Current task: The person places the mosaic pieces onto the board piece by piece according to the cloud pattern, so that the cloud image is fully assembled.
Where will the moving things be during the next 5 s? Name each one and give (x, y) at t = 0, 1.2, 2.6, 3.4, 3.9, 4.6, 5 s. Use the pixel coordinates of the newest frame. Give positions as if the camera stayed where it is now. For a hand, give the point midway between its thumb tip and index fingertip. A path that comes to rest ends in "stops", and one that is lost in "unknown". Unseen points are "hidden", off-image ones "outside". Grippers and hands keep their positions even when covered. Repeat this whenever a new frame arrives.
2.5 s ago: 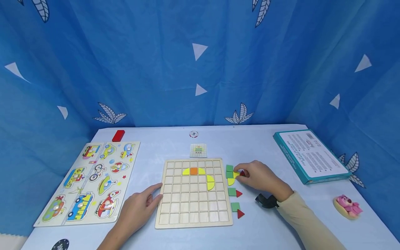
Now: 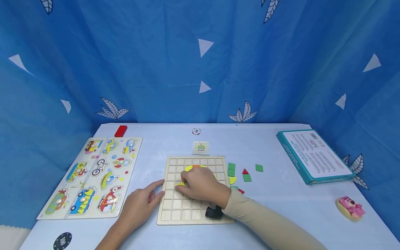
right hand: (181, 190) (176, 188) (181, 183) (178, 179) (211, 165) (235, 182) (233, 184)

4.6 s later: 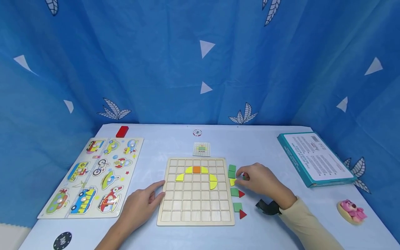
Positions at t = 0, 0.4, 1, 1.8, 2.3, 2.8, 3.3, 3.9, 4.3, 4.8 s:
yellow quarter-circle tile: (233, 182) (232, 181) (234, 181) (236, 180) (235, 179) (213, 182) (188, 188) (179, 185) stops
right hand: (236, 183) (233, 186) (237, 184) (237, 186) (235, 185) (213, 187) (189, 192) (179, 188) (179, 188) (188, 175)

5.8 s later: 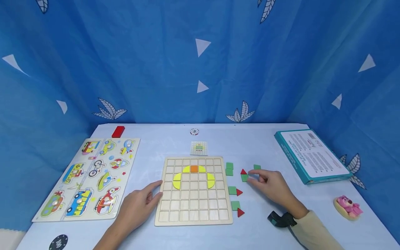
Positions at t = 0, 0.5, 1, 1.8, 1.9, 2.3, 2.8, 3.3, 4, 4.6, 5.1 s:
green square tile: (244, 178) (245, 178) (244, 177) (242, 177) (239, 177) (217, 177) (194, 177) (187, 176) stops
right hand: (249, 180) (247, 181) (247, 181) (243, 181) (240, 181) (219, 180) (194, 179) (187, 177) (185, 178) (212, 161) (255, 168)

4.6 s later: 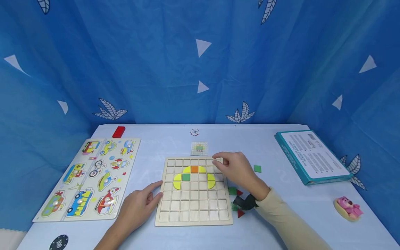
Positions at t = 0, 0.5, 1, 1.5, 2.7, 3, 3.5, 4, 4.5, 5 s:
green square tile: (258, 169) (258, 169) (257, 168) (257, 169) (209, 172) (197, 175) (195, 177) stops
right hand: (213, 162) (255, 169) (260, 171) (260, 172) (208, 175) (196, 177) (194, 178) (198, 173) (228, 158) (233, 168)

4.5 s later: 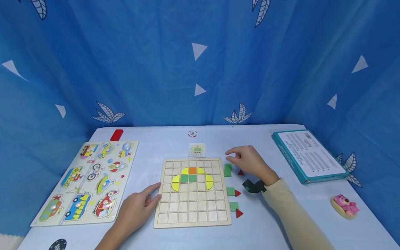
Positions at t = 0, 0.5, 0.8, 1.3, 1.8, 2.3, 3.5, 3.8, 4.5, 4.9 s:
green square tile: (227, 167) (227, 167) (227, 167) (226, 166) (228, 165) (228, 165) (200, 177) stops
right hand: (225, 159) (231, 168) (230, 169) (228, 169) (230, 167) (229, 167) (200, 180) (201, 180) (223, 178) (232, 179)

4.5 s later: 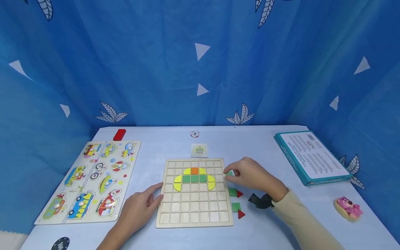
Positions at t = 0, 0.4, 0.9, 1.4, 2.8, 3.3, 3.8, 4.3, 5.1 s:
green square tile: (231, 174) (231, 174) (229, 174) (229, 175) (212, 183) (204, 186) stops
right hand: (225, 178) (234, 179) (233, 178) (232, 178) (214, 186) (204, 190) (205, 188) (223, 179) (235, 196)

